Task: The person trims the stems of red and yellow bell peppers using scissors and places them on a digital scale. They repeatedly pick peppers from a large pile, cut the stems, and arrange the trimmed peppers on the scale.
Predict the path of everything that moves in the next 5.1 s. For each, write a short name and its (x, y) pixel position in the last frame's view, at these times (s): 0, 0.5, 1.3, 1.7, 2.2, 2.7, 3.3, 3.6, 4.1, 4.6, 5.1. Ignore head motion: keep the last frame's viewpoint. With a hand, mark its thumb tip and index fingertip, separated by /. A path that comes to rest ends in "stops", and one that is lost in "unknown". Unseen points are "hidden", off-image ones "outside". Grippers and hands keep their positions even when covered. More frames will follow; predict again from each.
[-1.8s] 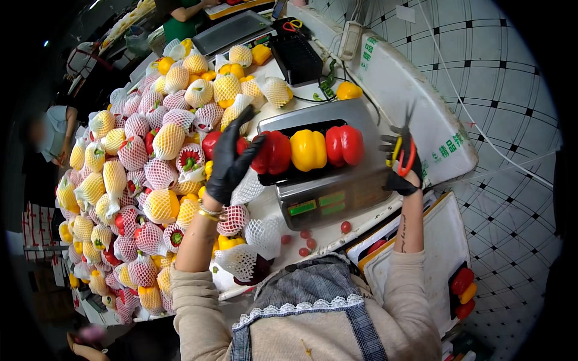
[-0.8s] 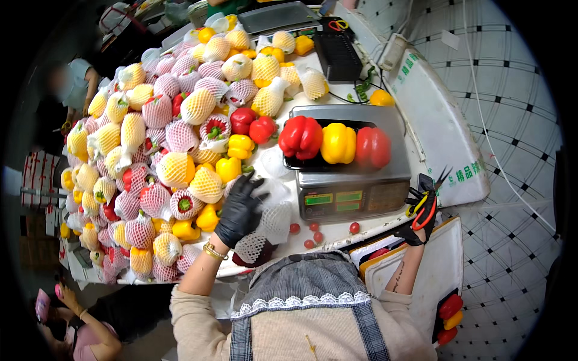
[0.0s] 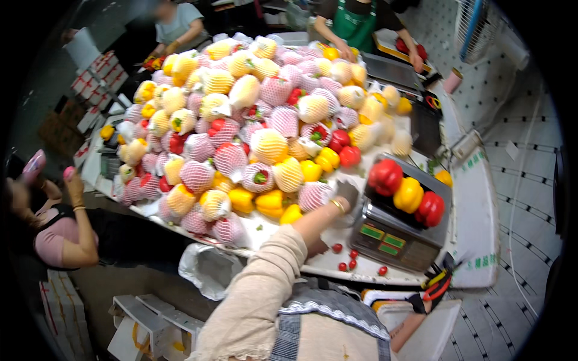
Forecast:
orange-handled scissors: (443, 278) (436, 260) (434, 269) (432, 223) (433, 230) outside outside (453, 293) (424, 137) (418, 133) (442, 132)
black plastic tray: (397, 211) (397, 211) (397, 211) (396, 210) (410, 210) (422, 338) (424, 342) (433, 335) stops
red bell pepper: (386, 177) (386, 177) (386, 177) (384, 178) (405, 175) (445, 317) (444, 320) (453, 314) stops
yellow bell pepper: (408, 195) (408, 195) (408, 195) (408, 196) (424, 202) (436, 339) (437, 339) (442, 335) stops
red bell pepper: (430, 208) (430, 208) (430, 208) (430, 212) (444, 224) (431, 360) (431, 358) (437, 351) stops
bunch of white foam nets: (223, 257) (186, 264) hidden hidden hidden hidden hidden hidden hidden hidden hidden
red bell pepper: (314, 196) (314, 196) (314, 196) (314, 196) (314, 196) (314, 196) (314, 196) (314, 196) (314, 200) (321, 217) (339, 202)
white foam net: (314, 196) (314, 196) (314, 196) (314, 196) (314, 196) (314, 196) (314, 196) (314, 196) (314, 200) (318, 202) (322, 159)
left hand: (350, 201)/(351, 192) (207, 264)/(201, 258) (215, 259)/(211, 260) (358, 170)/(359, 164) (395, 160)/(394, 154) (452, 313)/(452, 305) (449, 318)/(458, 300) (400, 251)/(397, 252) (318, 211)/(313, 193) (317, 207)/(316, 200) (326, 201)/(330, 164)
right hand: (449, 277)/(446, 267) (436, 261)/(438, 252) (426, 270)/(436, 259) (432, 211)/(431, 208) (440, 222)/(439, 226) outside outside (459, 286)/(462, 282) (423, 130)/(426, 127) (420, 126)/(423, 119) (442, 132)/(445, 128)

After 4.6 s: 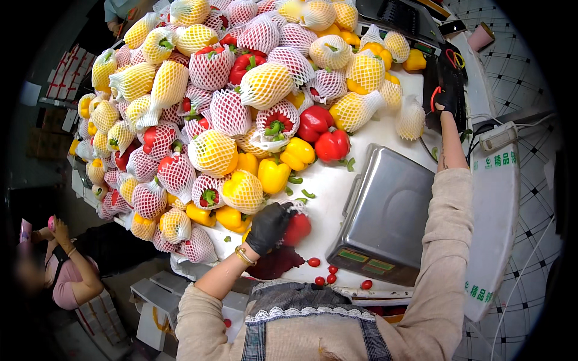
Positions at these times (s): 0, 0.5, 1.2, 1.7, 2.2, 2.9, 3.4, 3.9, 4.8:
orange-handled scissors: (435, 97) (473, 120) (375, 296) (330, 285) (330, 284) (317, 292) (336, 288) (306, 269) (326, 270)
black plastic tray: (443, 95) (452, 95) (408, 214) stops
red bell pepper: (294, 227) (304, 236) (294, 240) (266, 262) (279, 273) (272, 263) (262, 258) (273, 277) (290, 271)
white foam net: (291, 208) (281, 173) (295, 227) stops
left hand: (289, 216)/(289, 205) (290, 228)/(289, 185) (294, 259)/(297, 216) (234, 243)/(269, 238) (256, 249)/(291, 252) (244, 273)/(262, 247) (231, 251)/(262, 238) (254, 287)/(264, 249) (259, 264)/(271, 244)
right hand: (439, 89)/(444, 80) (473, 119)/(478, 114) (363, 291)/(376, 274) (321, 292)/(329, 274) (329, 290)/(336, 276) (313, 295)/(318, 282) (320, 294)/(327, 283) (286, 275)/(295, 264) (296, 304)/(305, 249)

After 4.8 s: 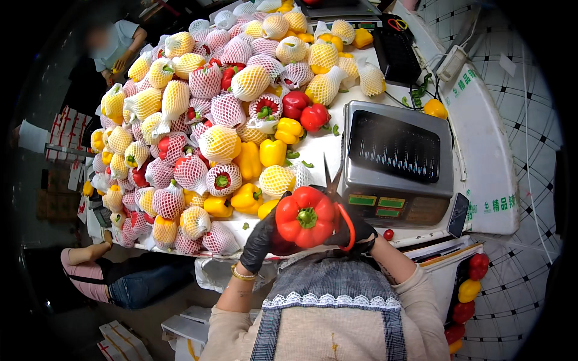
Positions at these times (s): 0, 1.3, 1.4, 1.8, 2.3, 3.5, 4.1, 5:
orange-handled scissors: (336, 202) (350, 218) (354, 215) (354, 215) (357, 216) (379, 206) (371, 210) (358, 254)
red bell pepper: (305, 218) (319, 220) (321, 222) (324, 220) (329, 216) (350, 217) (336, 217) (291, 224)
left hand: (275, 218)/(283, 203) (300, 218)/(302, 205) (296, 214)/(302, 207) (302, 214)/(305, 209) (307, 215)/(308, 206) (320, 241)/(327, 216) (335, 254)/(311, 190) (306, 246)/(276, 205)
right hand: (318, 244)/(313, 192) (329, 243)/(328, 196) (332, 242)/(332, 195) (334, 242)/(336, 192) (334, 238)/(343, 189) (372, 220)/(360, 203) (363, 222)/(354, 205) (375, 276)/(350, 247)

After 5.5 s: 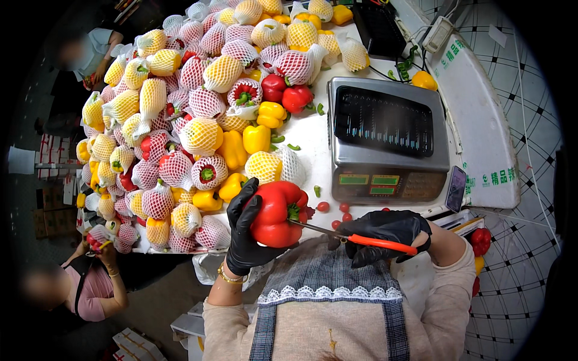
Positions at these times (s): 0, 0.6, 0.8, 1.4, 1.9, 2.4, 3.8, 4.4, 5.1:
orange-handled scissors: (350, 238) (350, 238) (350, 238) (350, 239) (348, 231) (337, 221) (360, 105) (410, 117) (440, 153)
red bell pepper: (278, 214) (277, 215) (277, 215) (276, 216) (248, 208) (217, 216) (352, 119) (360, 116) (360, 116)
right hand: (367, 265)/(341, 230) (372, 263)/(342, 230) (372, 262)/(343, 231) (377, 269)/(341, 231) (361, 250)/(338, 226) (335, 225)/(341, 221) (357, 124)/(351, 93) (390, 119)/(399, 84) (429, 148)/(436, 126)

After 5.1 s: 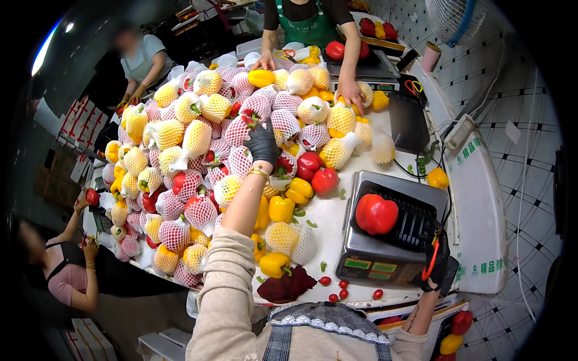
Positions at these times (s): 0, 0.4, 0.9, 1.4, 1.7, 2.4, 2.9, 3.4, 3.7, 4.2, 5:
orange-handled scissors: (435, 248) (340, 240) (326, 242) (355, 226) (299, 271) (305, 270) (342, 260) (435, 243) (425, 225) (423, 225) (433, 229)
yellow bell pepper: (274, 138) (262, 190) (286, 250) (247, 256) (240, 255) (256, 256) (276, 247) (410, 243) (407, 222) (404, 215) (407, 221)
white foam net: (274, 138) (261, 201) (299, 222) (337, 201) (319, 265) stops
left hand: (279, 147)/(269, 120) (279, 207)/(246, 173) (291, 266)/(269, 234) (235, 260)/(248, 247) (232, 262)/(232, 245) (243, 257)/(254, 247) (258, 243)/(273, 234) (364, 244)/(364, 235) (372, 228)/(379, 189) (368, 218)/(372, 175) (227, 229)/(209, 216)
right hand: (426, 244)/(437, 224) (339, 237)/(320, 224) (311, 231)/(313, 220) (340, 212)/(349, 199) (298, 270)/(293, 258) (302, 270)/(305, 266) (326, 270)/(330, 255) (424, 238)/(420, 228) (423, 213)/(422, 207) (416, 217)/(417, 211) (436, 220)/(436, 212)

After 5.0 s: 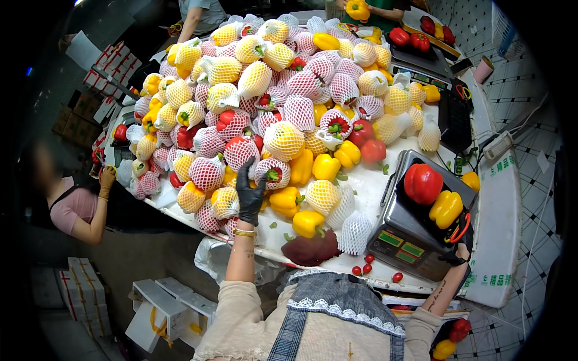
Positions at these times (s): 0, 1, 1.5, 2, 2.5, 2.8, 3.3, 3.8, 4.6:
orange-handled scissors: (461, 227) (356, 208) (365, 213) (351, 226) (248, 252) (243, 273) (268, 264) (303, 247) (348, 234)
dark red bell pepper: (272, 174) (328, 205) (331, 213) (317, 232) (219, 282) (249, 323) (206, 345) hidden hidden
white foam net: (272, 174) (324, 200) (334, 206) (327, 221) (239, 270) (256, 313) hidden hidden hidden
red bell pepper: (206, 173) (206, 173) (206, 173) (206, 173) (206, 173) (206, 173) (206, 173) (208, 173) (318, 240)
left hand: (267, 176)/(252, 159) (307, 198)/(313, 188) (312, 202)/(315, 191) (314, 253)/(303, 207) (233, 280)/(215, 268) (244, 322)/(245, 312) (210, 305)/(216, 295) (213, 185)/(208, 156) (303, 216)/(304, 208)
right hand: (466, 219)/(466, 212) (339, 218)/(341, 195) (341, 224)/(353, 198) (337, 227)/(338, 214) (240, 254)/(235, 249) (236, 277)/(236, 275) (266, 270)/(259, 261) (294, 258)/(291, 241) (333, 247)/(335, 219)

